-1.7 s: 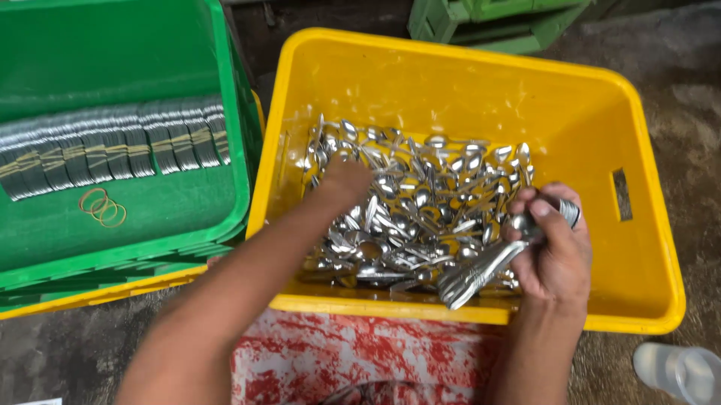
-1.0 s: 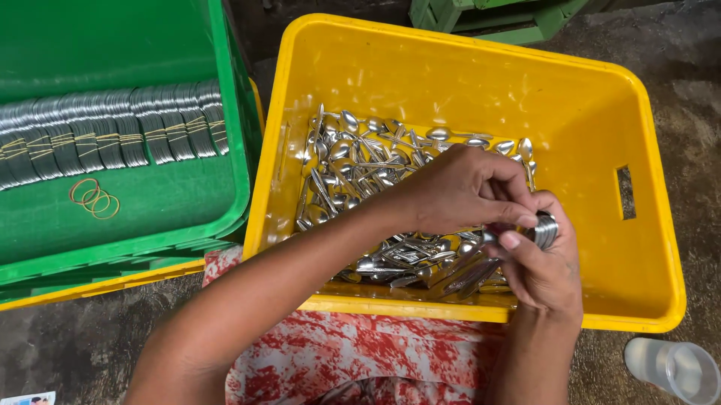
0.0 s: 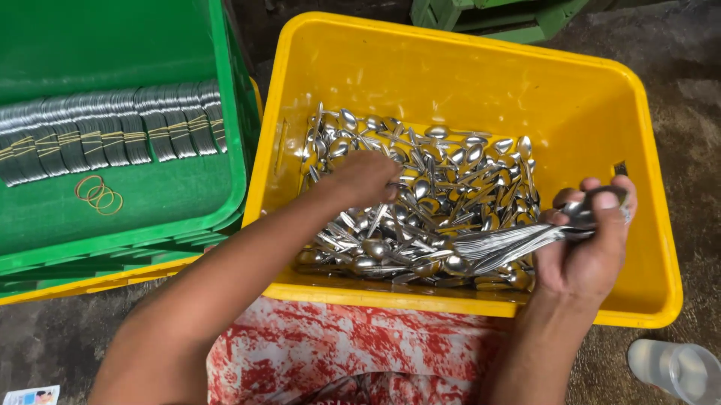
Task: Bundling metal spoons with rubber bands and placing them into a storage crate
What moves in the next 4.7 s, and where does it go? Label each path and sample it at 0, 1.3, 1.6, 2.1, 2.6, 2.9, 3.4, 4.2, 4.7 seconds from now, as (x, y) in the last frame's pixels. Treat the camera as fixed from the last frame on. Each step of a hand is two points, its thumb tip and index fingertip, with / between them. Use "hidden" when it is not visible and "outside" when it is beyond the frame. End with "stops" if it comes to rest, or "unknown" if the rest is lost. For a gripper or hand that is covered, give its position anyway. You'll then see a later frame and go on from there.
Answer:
bunch of metal spoons: (541, 233) (496, 251) (489, 272) (546, 244) (517, 229) (517, 222) (538, 216) (499, 225) (486, 231)
left hand: (391, 198)/(384, 192) (487, 237)/(468, 198) (528, 250)/(546, 166) (390, 213)/(394, 195) (421, 130)/(415, 131) (472, 228)/(463, 217) (347, 218)/(347, 211) (409, 201)/(409, 208) (474, 235)/(453, 199)
right hand: (601, 199)/(624, 181) (548, 241)/(556, 204) (541, 211)/(528, 199) (598, 204)/(602, 184) (588, 192)/(572, 187) (587, 189)/(568, 178) (596, 202)/(597, 188) (554, 195)/(556, 182) (540, 195)/(550, 179)

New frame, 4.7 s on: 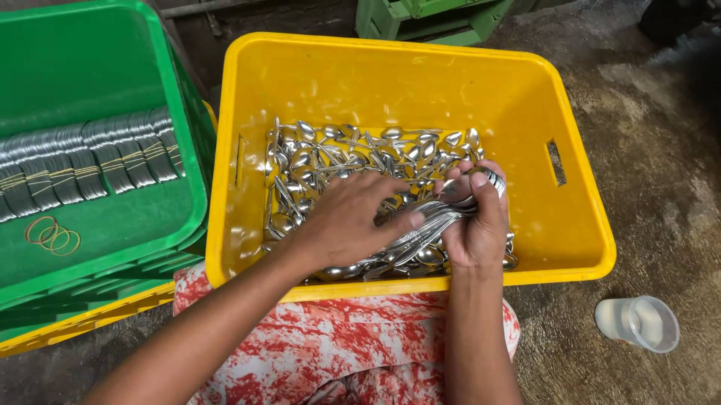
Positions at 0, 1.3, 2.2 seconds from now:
bunch of metal spoons: (434, 216) (365, 246) (371, 246)
left hand: (419, 218)/(402, 191) (336, 270)/(324, 273) (353, 287)/(342, 280)
right hand: (477, 178)/(484, 163) (376, 187)/(389, 172) (392, 192)/(401, 175)

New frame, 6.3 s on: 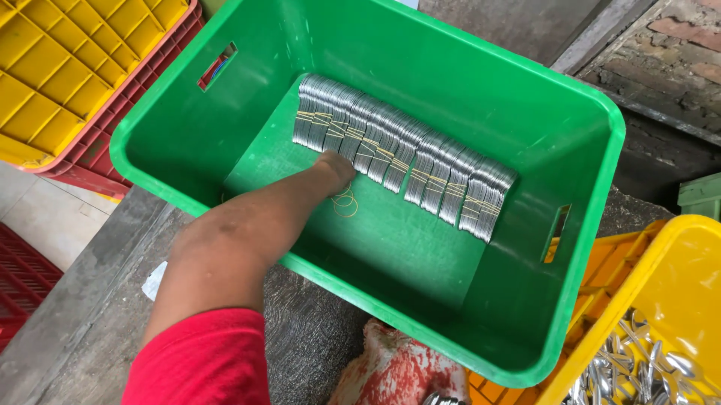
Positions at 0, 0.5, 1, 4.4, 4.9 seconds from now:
left hand: (341, 184)/(337, 180) (338, 161)/(336, 155) outside/(605, 404) unknown

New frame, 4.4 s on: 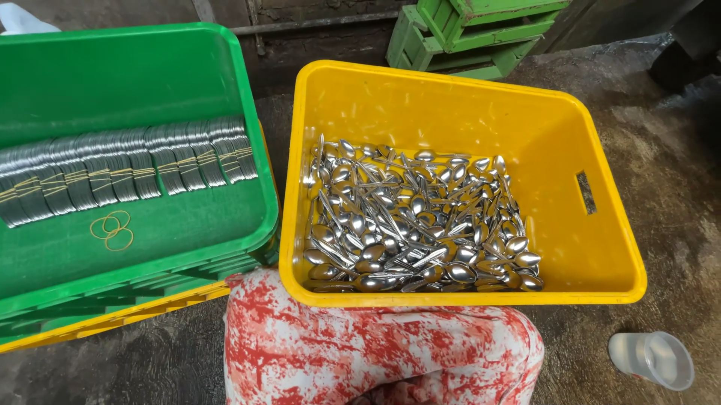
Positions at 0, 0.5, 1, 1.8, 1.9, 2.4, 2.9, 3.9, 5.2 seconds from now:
bunch of metal spoons: hidden hidden (397, 361) (367, 309) (344, 292) (336, 294) (399, 340) (349, 316) (343, 343)
red rubber band: hidden hidden (449, 331) (374, 311) (341, 305) (332, 307) (350, 315) (389, 333) (345, 339)

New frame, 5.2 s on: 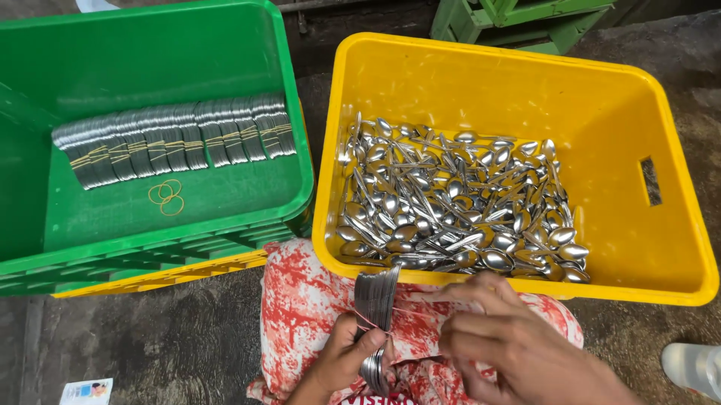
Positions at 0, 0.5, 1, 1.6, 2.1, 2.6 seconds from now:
bunch of metal spoons: (375, 324) (379, 322) (375, 309) (374, 319) (366, 358) (222, 298)
red rubber band: (379, 321) (382, 325) (373, 319) (361, 327) (363, 359) (239, 300)
left hand: (384, 337)/(389, 353) (386, 335)/(400, 334) (393, 328)/(386, 320) (386, 335)/(367, 344) (370, 370)/(352, 360) (197, 333)/(205, 291)
right hand: (464, 361)/(457, 362) (478, 309)/(453, 317) (404, 286)/(392, 257) (376, 335)/(365, 309) (386, 371)/(374, 349) (282, 329)/(249, 301)

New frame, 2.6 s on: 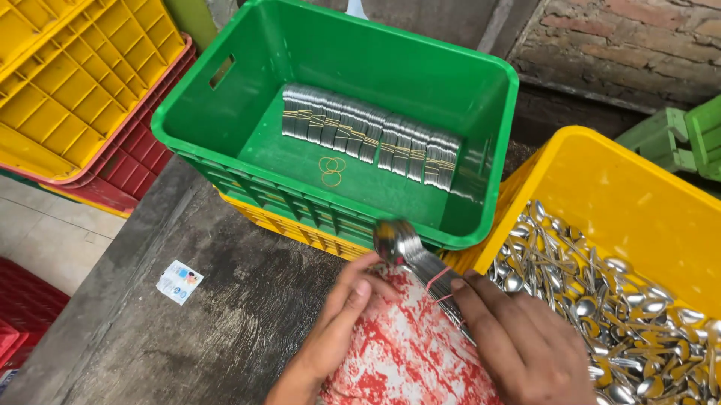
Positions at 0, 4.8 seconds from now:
bunch of metal spoons: (426, 270) (394, 132)
red rubber band: (439, 280) (397, 151)
left hand: (369, 284)/(380, 253) (401, 129)/(397, 75)
right hand: (464, 325)/(453, 286) (560, 324)/(550, 304)

